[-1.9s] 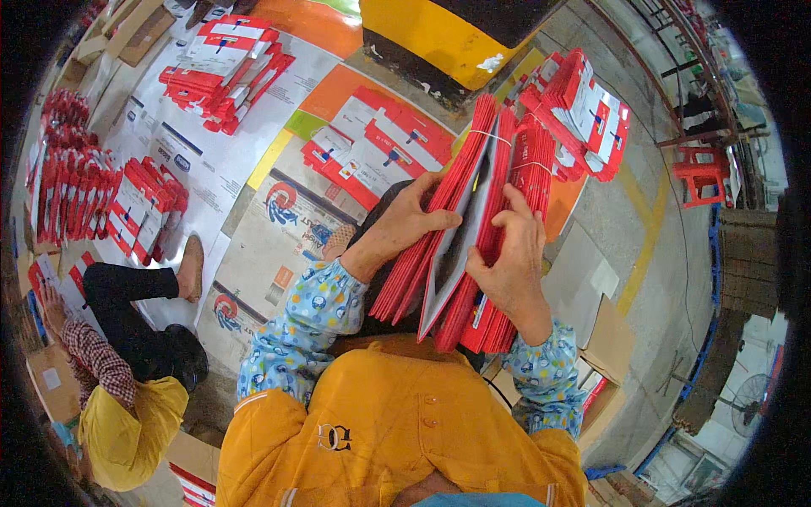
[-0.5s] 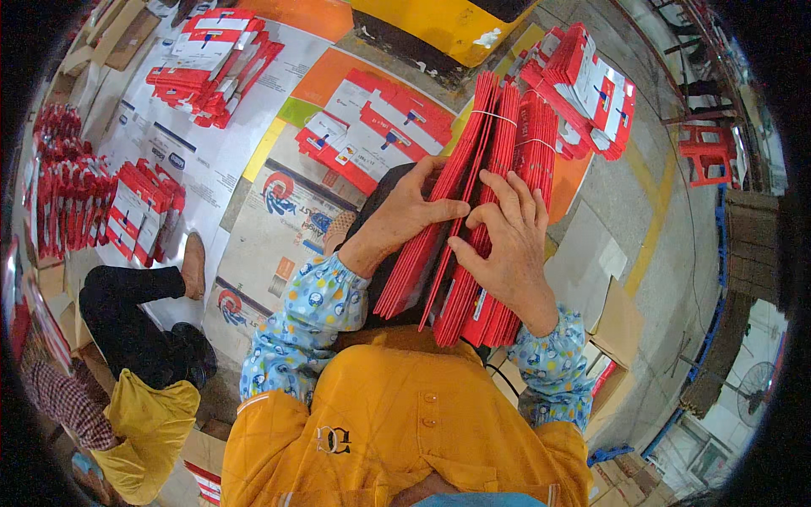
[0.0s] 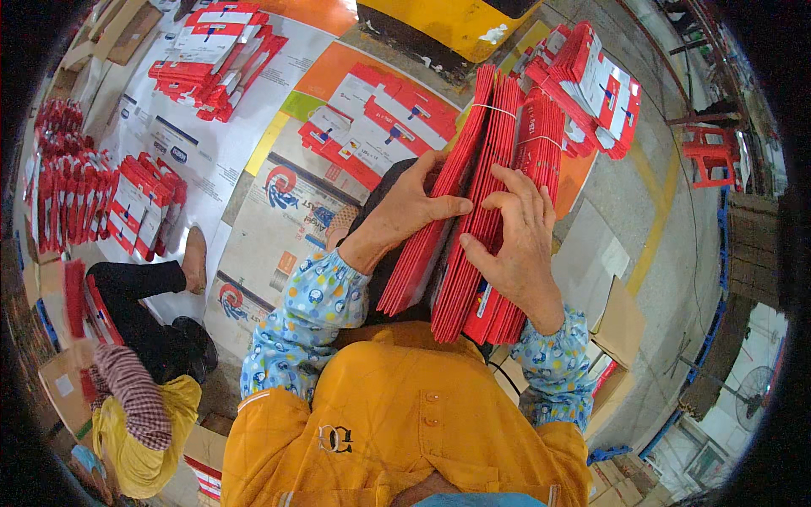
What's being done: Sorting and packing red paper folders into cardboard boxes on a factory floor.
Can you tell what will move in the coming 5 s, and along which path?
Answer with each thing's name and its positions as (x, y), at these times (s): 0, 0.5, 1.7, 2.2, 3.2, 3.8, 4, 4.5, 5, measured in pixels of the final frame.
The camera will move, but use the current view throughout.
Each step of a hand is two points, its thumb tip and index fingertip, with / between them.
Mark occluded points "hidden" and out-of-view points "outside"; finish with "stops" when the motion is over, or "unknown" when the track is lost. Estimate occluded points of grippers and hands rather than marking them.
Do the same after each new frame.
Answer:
left hand: (470, 208)/(462, 160) (456, 200)/(457, 160) (468, 195)/(464, 167) (462, 196)/(460, 167) (465, 195)/(463, 168) (462, 193)/(464, 170) (463, 195)/(466, 171) (458, 196)/(460, 167) (465, 198)/(459, 166)
right hand: (473, 236)/(490, 205) (492, 240)/(489, 223) (463, 252)/(453, 228) (467, 253)/(464, 233) (469, 247)/(448, 231) (470, 251)/(452, 233) (471, 253)/(455, 235) (473, 251)/(465, 239) (475, 264)/(464, 254)

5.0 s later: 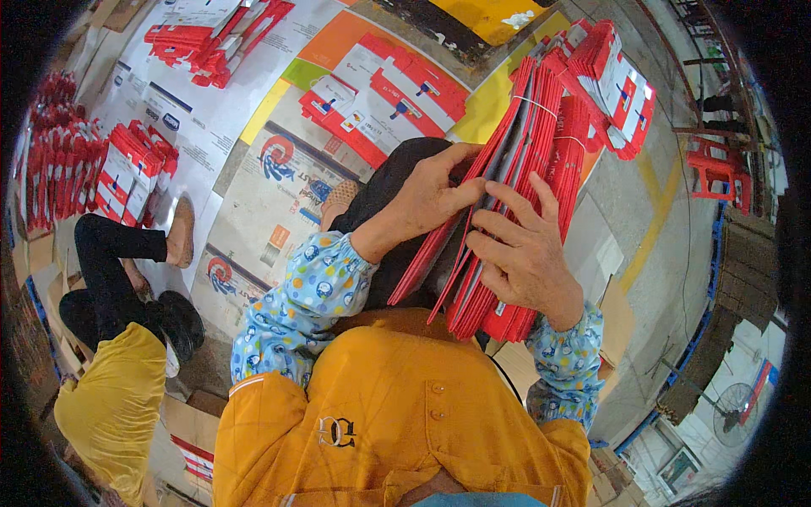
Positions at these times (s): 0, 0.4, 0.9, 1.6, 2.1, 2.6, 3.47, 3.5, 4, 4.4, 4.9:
banded bundle of red-and-white folders: (489, 200) (493, 203) (492, 205) (489, 208) (496, 213) (491, 213) (495, 218) (495, 218) (495, 215) (503, 214) (492, 193)
banded bundle of red-and-white folders: (558, 209) (557, 215) (555, 215) (559, 220) (561, 227) (560, 228) (561, 231) (562, 232) (562, 228) (563, 227) (528, 218)
left hand: (484, 185)/(478, 150) (488, 188)/(484, 151) (487, 188)/(483, 153) (482, 191)/(483, 157) (492, 212)/(495, 154) (483, 200)/(487, 156) (481, 206)/(490, 159) (483, 207)/(491, 159) (476, 202)/(487, 150) (479, 199)/(490, 154) (496, 211)/(523, 133)
right hand: (490, 256)/(481, 245) (486, 270)/(477, 260) (482, 277)/(477, 270) (471, 282)/(477, 268) (469, 269)/(461, 252) (472, 271)/(482, 262) (483, 268)/(468, 251) (482, 268)/(467, 250) (482, 269)/(480, 253) (478, 264)/(487, 244) (530, 213)/(575, 189)

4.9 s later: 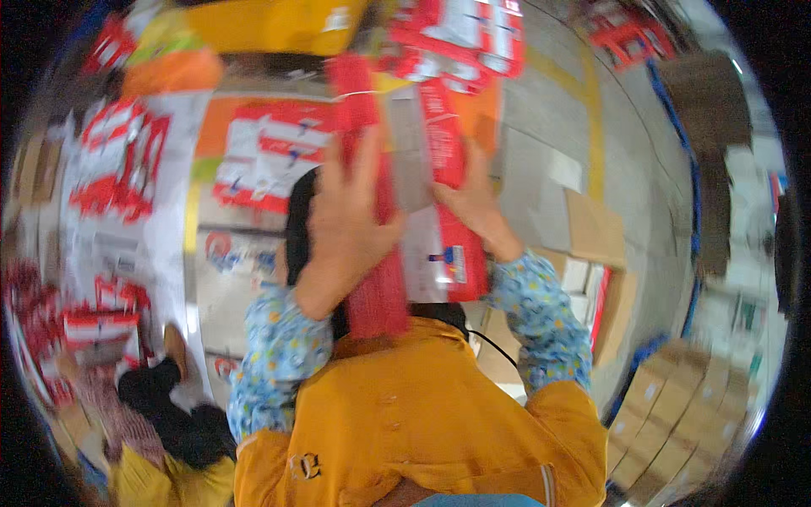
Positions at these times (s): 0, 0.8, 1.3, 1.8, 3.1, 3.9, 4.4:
banded bundle of red-and-white folders: (367, 196) (294, 194) (317, 276) (340, 301) (348, 303) (401, 293) (400, 297)
banded bundle of red-and-white folders: (435, 190) (482, 148) (428, 191) (388, 216) (383, 210) (444, 207) (445, 207)
left hand: (386, 207)/(359, 132) (247, 180)/(233, 132) (292, 227)/(296, 196) (276, 212)/(280, 204) (277, 225)/(283, 217) (377, 202)/(366, 195) (376, 203)/(363, 197)
right hand: (433, 184)/(462, 138) (506, 155)/(531, 120) (518, 178)/(523, 177) (474, 213)/(476, 215) (452, 170)/(439, 161) (524, 202)/(506, 200) (525, 205)/(510, 202)

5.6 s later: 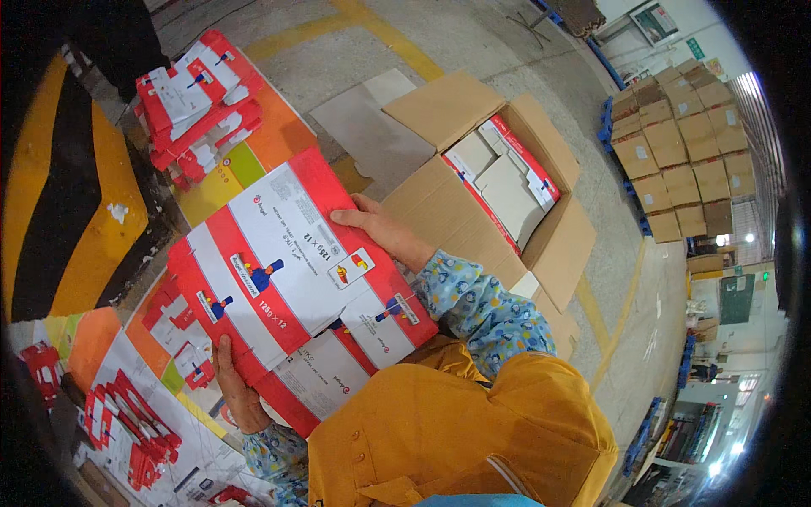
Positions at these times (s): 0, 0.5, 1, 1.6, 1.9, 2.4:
right hand: (334, 213)/(335, 207) (323, 215)/(320, 207) (326, 213)/(324, 206) (323, 214)/(320, 208) stops

